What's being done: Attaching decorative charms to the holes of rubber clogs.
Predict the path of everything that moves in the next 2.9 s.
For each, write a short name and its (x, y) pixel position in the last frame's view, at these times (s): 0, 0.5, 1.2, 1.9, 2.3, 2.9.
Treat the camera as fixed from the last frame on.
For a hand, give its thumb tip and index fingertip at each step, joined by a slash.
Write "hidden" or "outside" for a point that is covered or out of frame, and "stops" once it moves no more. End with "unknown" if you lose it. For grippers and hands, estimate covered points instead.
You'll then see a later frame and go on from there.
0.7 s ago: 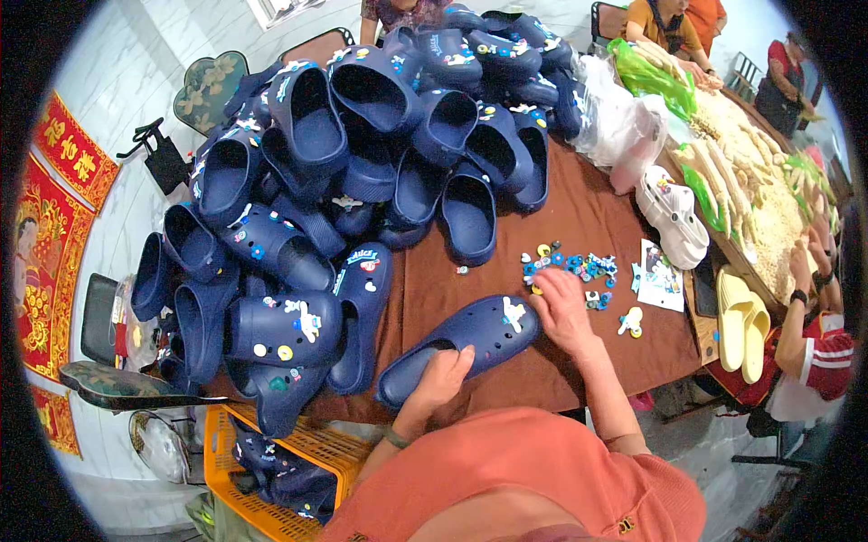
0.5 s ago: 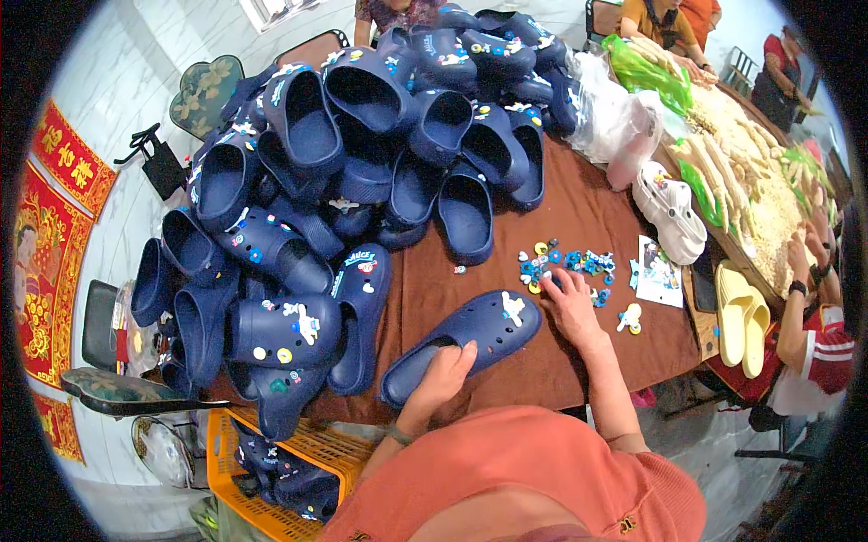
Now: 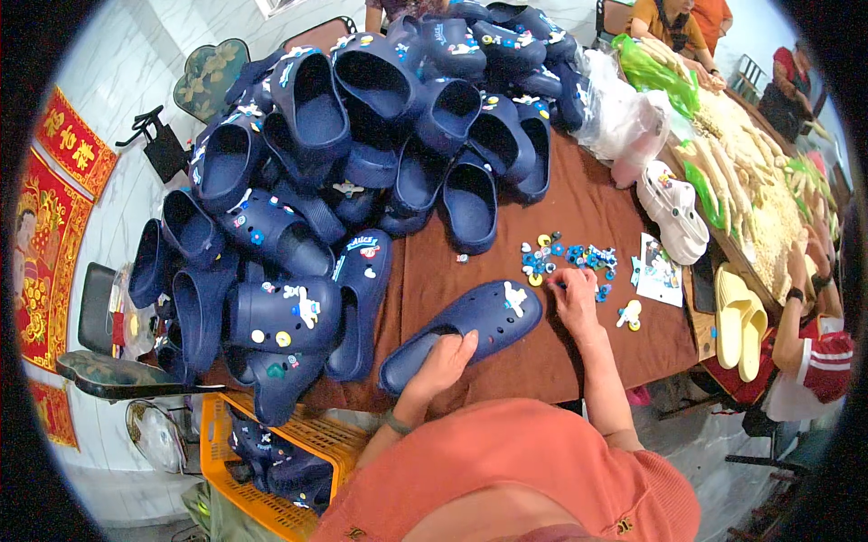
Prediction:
small pink charm: hidden (554, 272) (518, 321) (519, 313) stops
left hand: (472, 331)/(466, 353) (469, 346)/(480, 332) (479, 335)/(471, 355) (470, 336)/(478, 342) (467, 323)/(468, 345) (465, 328)/(470, 339)
right hand: (553, 285)/(554, 275) (555, 278)/(558, 269) (520, 325)/(520, 316) (519, 320)/(519, 313) (519, 320)/(518, 308) (516, 319)/(513, 298)

